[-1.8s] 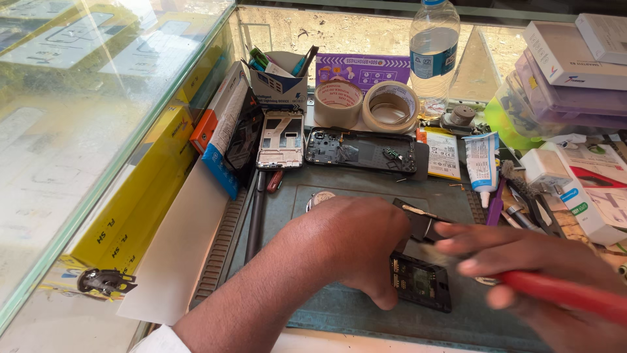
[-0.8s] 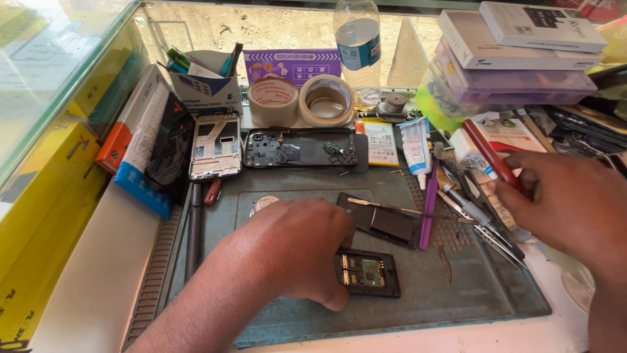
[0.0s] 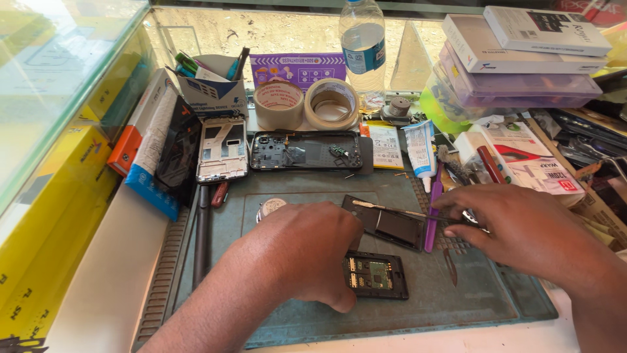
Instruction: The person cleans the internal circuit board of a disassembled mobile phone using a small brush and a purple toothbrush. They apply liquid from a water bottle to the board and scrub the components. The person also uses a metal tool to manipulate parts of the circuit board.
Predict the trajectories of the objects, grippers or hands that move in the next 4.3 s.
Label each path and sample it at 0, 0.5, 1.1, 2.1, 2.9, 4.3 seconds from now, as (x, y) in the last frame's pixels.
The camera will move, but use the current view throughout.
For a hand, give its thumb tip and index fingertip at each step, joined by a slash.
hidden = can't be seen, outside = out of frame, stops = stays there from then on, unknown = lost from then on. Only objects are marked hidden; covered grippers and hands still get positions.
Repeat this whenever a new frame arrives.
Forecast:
thin metal scraper tool: (411, 214) (508, 232) (491, 258) (497, 274) stops
right hand: (453, 235)/(449, 206) (446, 243)/(449, 235) (418, 279)/(414, 269) (420, 289)/(419, 279) (421, 289)/(423, 277) (422, 289)/(424, 277)

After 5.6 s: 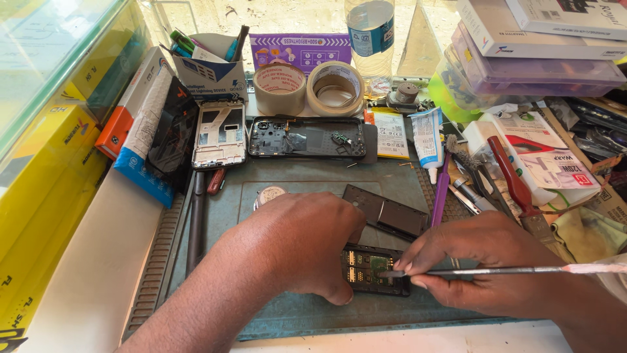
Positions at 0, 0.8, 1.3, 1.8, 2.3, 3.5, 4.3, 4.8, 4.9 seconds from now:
thin metal scraper tool: (509, 271) (503, 280) (500, 279) (501, 280) (500, 280) (510, 269) stops
right hand: (422, 286)/(425, 276) (420, 287)/(413, 270) (419, 289)/(413, 274) (420, 289)/(415, 276) (420, 290)/(414, 276) (423, 282)/(429, 267) stops

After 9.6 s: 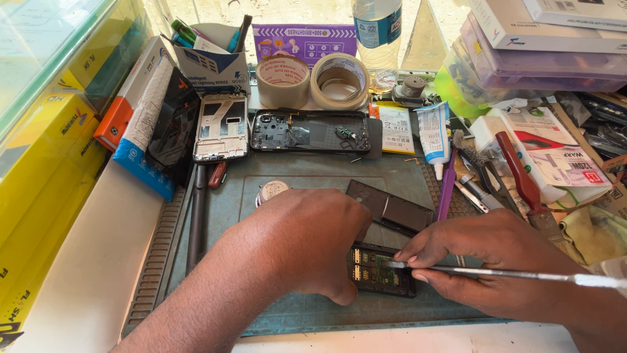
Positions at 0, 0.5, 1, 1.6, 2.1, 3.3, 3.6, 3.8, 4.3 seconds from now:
thin metal scraper tool: (514, 275) (519, 272) (519, 270) (500, 268) (498, 272) (519, 275) (521, 274) (510, 280) (517, 275)
right hand: (429, 282)/(434, 270) (428, 283)/(436, 269) (434, 281)/(437, 266) (430, 279)/(430, 265) (430, 281)/(434, 269) (431, 284)/(420, 266) (429, 283)/(433, 270) stops

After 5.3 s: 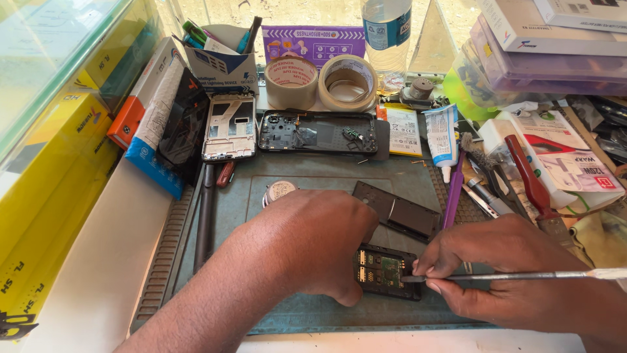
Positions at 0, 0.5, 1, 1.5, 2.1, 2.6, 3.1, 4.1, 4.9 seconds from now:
thin metal scraper tool: (527, 276) (522, 276) (526, 283) (519, 279) (523, 280) (521, 285) (523, 284) (529, 286) (519, 287)
right hand: (435, 290)/(450, 278) (434, 289)/(448, 277) (433, 295)/(448, 285) (435, 295)/(442, 286) (433, 297)/(443, 289) (434, 298)/(437, 292) (432, 298)/(444, 290) (431, 299)/(446, 291) (431, 301)/(437, 293)

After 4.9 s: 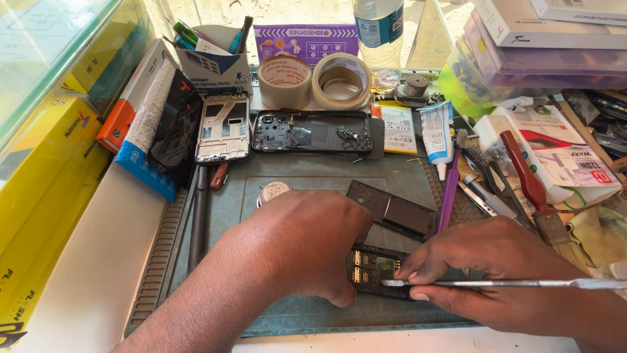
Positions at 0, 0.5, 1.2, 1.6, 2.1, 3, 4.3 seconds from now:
thin metal scraper tool: (513, 283) (518, 282) (511, 283) (513, 283) (511, 293) (508, 289) (510, 306)
right hand: (426, 300)/(432, 291) (427, 297)/(440, 288) (421, 286)/(428, 276) (421, 295)/(430, 286) (417, 302)/(427, 292) (413, 287)/(421, 273) (413, 305)/(417, 291)

